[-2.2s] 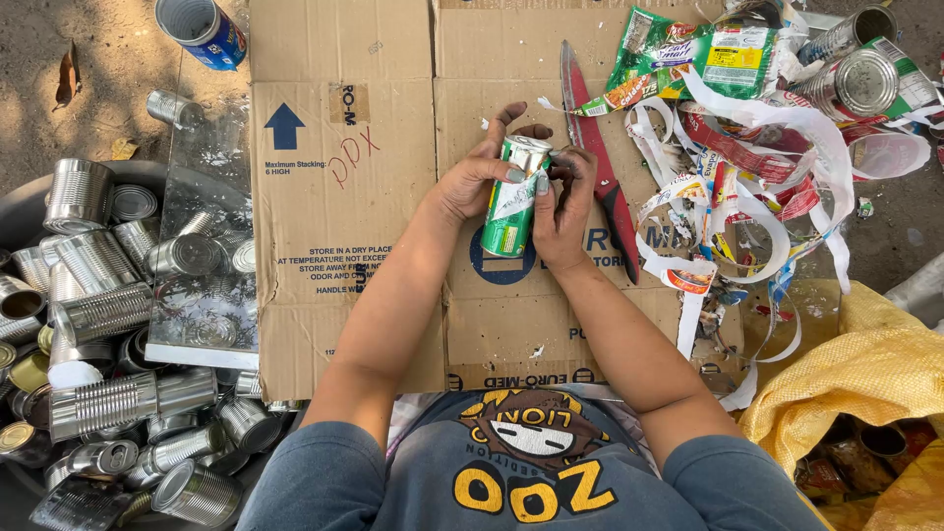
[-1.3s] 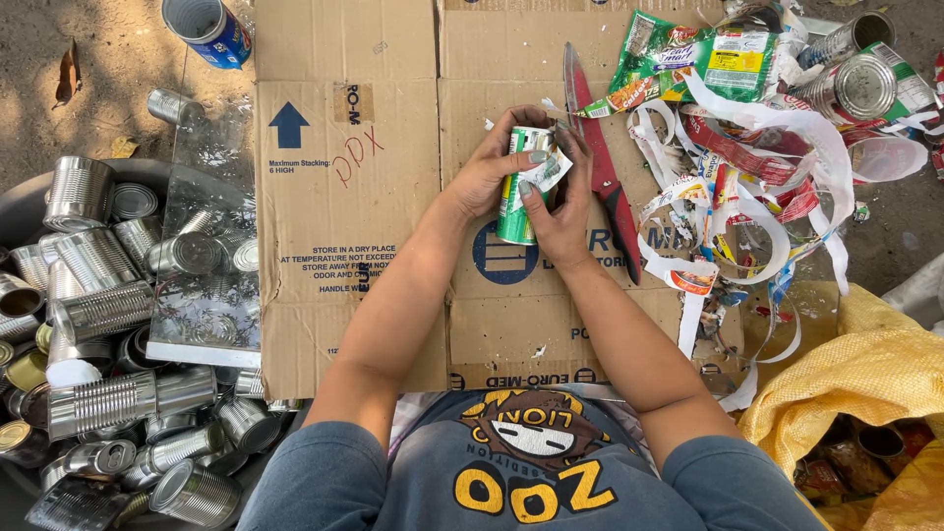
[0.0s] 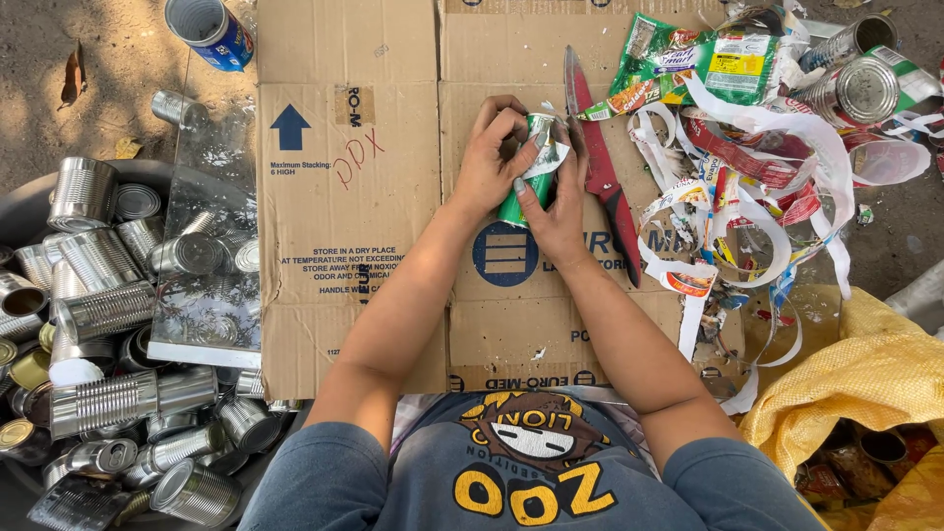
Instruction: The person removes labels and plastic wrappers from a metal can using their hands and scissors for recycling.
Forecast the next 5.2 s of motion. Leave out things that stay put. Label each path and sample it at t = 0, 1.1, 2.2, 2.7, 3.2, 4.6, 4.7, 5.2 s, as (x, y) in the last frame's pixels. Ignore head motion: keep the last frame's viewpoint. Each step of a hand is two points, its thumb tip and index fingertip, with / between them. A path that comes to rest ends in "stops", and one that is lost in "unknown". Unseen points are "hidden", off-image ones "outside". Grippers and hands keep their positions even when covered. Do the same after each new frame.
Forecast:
left hand: (543, 139)/(523, 143) (536, 127)/(537, 115) (531, 126)/(530, 122) (528, 128)/(531, 121) (536, 129)/(537, 123) (525, 130)/(529, 119) (533, 127)/(532, 124) (532, 129)/(531, 127)
right hand: (516, 180)/(560, 122) (522, 162)/(554, 111) (524, 176)/(556, 122) stops

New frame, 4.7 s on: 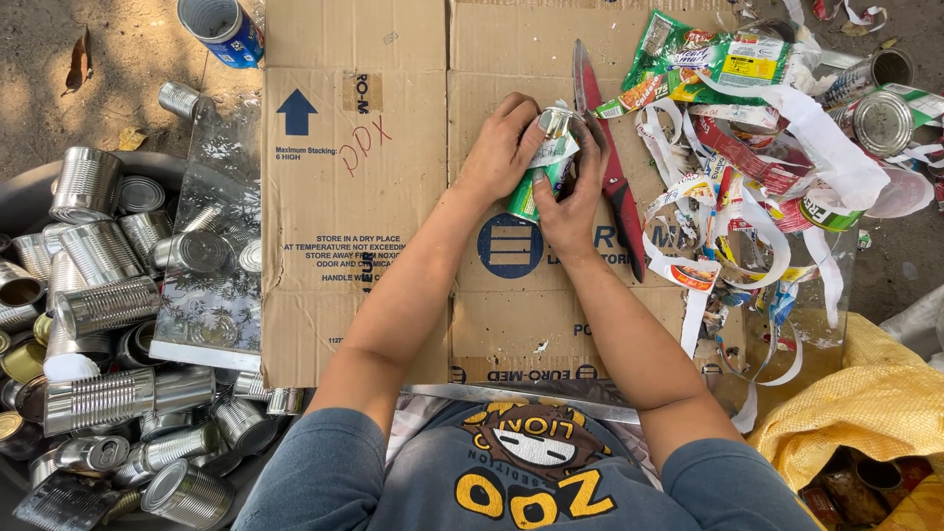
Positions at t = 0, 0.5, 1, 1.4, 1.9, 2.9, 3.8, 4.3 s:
left hand: (544, 125)/(543, 122) (542, 127)/(541, 125) (522, 110)/(521, 123) (521, 109)/(529, 96) (542, 118)/(541, 75) (546, 128)/(548, 102) (548, 147)/(555, 97) (552, 168)/(564, 97)
right hand: (535, 177)/(573, 122) (537, 173)/(573, 121) (556, 183)/(586, 121) (554, 181)/(582, 123) (563, 165)/(588, 122) (547, 174)/(557, 152) (556, 174)/(564, 160) (582, 159)/(586, 148)

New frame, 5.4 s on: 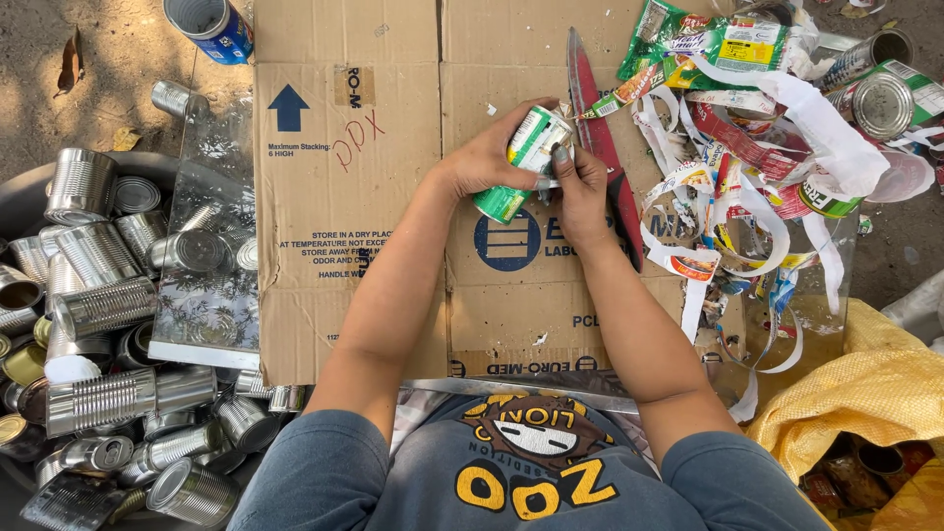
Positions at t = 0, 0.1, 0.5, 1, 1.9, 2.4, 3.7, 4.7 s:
left hand: (534, 187)/(555, 102) (528, 181)/(554, 107) (525, 181)/(554, 107) (540, 154)/(550, 109) (521, 129)/(539, 120) (524, 121)/(539, 117) (524, 122)/(530, 118) (527, 120)/(530, 121)
right hand: (561, 155)/(547, 162) (559, 154)/(546, 163) (557, 158)/(547, 163) (564, 150)/(560, 184) (561, 160)/(547, 154) (561, 159)/(549, 166) (544, 167)/(544, 156) (535, 165)/(543, 158)

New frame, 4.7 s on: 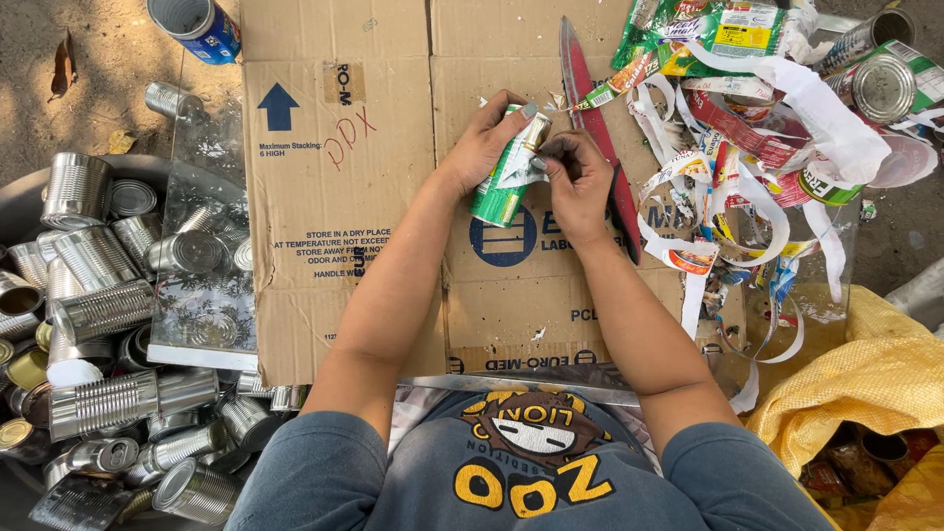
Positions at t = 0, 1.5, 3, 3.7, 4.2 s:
small metal can with green label: (510, 165) (508, 146) (508, 160) (534, 143) (528, 146)
green and white can label: (516, 168) (520, 148) (514, 166) (536, 151) (533, 157)
left hand: (528, 113)/(532, 114) (502, 98)/(505, 80) (520, 132)/(529, 97) (540, 167)/(544, 123) (532, 152)/(539, 144)
right hand: (537, 159)/(544, 151) (563, 145)/(560, 127) (538, 162)/(538, 149) (561, 139)/(560, 159) (560, 147)/(572, 177)

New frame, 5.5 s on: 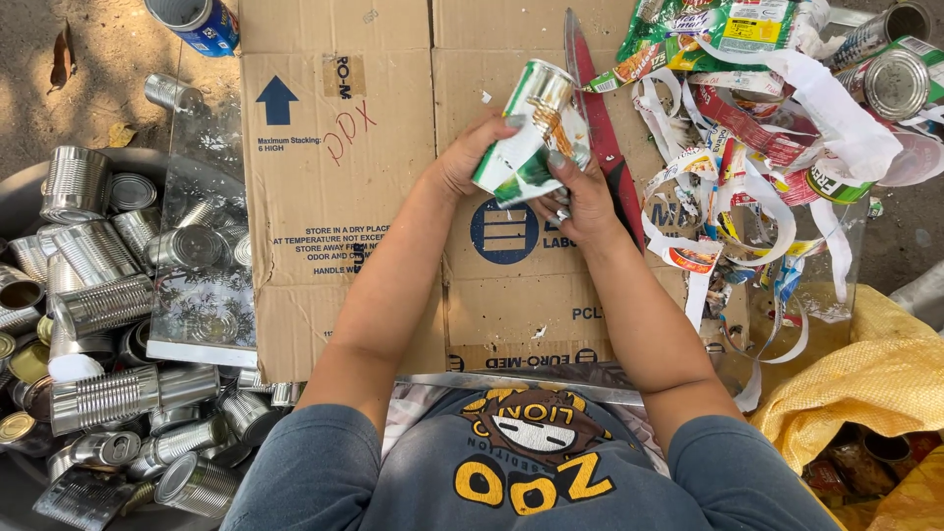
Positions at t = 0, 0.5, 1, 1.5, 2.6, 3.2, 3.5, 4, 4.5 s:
small metal can with green label: (522, 128) (517, 126) (528, 130) (524, 128) (533, 129) (529, 118) (533, 121) (537, 122) (503, 87)
green and white can label: (538, 155) (549, 150) (551, 152) (557, 152) (569, 150) (573, 148) (573, 148) (575, 148) (559, 92)
left hand: (519, 127)/(534, 122) (512, 121)/(529, 113) (524, 134)/(529, 97) (524, 134)/(531, 104) (537, 154)/(533, 113) (515, 115)/(531, 108) (536, 150)/(535, 102) (533, 147)/(539, 100) (516, 109)/(490, 64)
right hand: (555, 145)/(566, 182) (593, 128)/(563, 114) (576, 140)/(567, 114) (571, 148)/(552, 130) (551, 154)/(558, 125) (574, 150)/(564, 124) (556, 157)/(560, 121) (586, 147)/(565, 117) (643, 126)/(570, 100)

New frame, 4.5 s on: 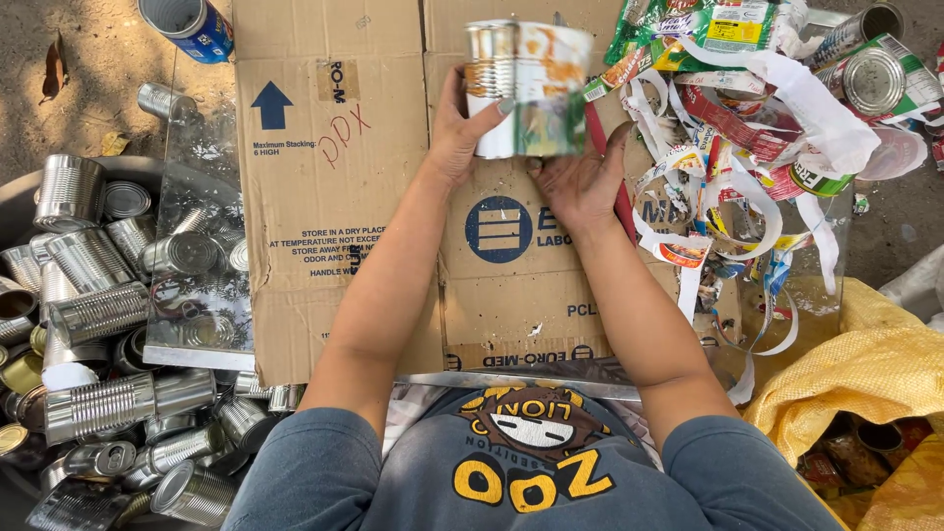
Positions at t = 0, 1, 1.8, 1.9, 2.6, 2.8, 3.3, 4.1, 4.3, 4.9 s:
small metal can with green label: (494, 89) (519, 121) (534, 126) (535, 125) (533, 116) (536, 116) (535, 116) (539, 123) stops
green and white can label: (550, 93) (577, 132) (592, 140) (592, 139) (597, 129) (609, 125) (596, 122) (584, 127) stops
left hand: (508, 110)/(481, 66) (524, 152)/(527, 109) (531, 162)/(528, 113) (530, 159)/(531, 112) (529, 138)/(531, 114) (531, 145)/(531, 105) (526, 134)/(530, 105) (541, 150)/(538, 113) (539, 142)/(541, 112) (537, 138)/(540, 133)
right hand: (633, 126)/(561, 101) (571, 142)/(549, 132) (563, 150)/(562, 129) (564, 149)/(562, 128) (573, 146)/(565, 126) (570, 151)/(571, 117) (561, 150)/(562, 123) (547, 156)/(558, 122) (571, 140)/(568, 123) (577, 136)/(565, 129)

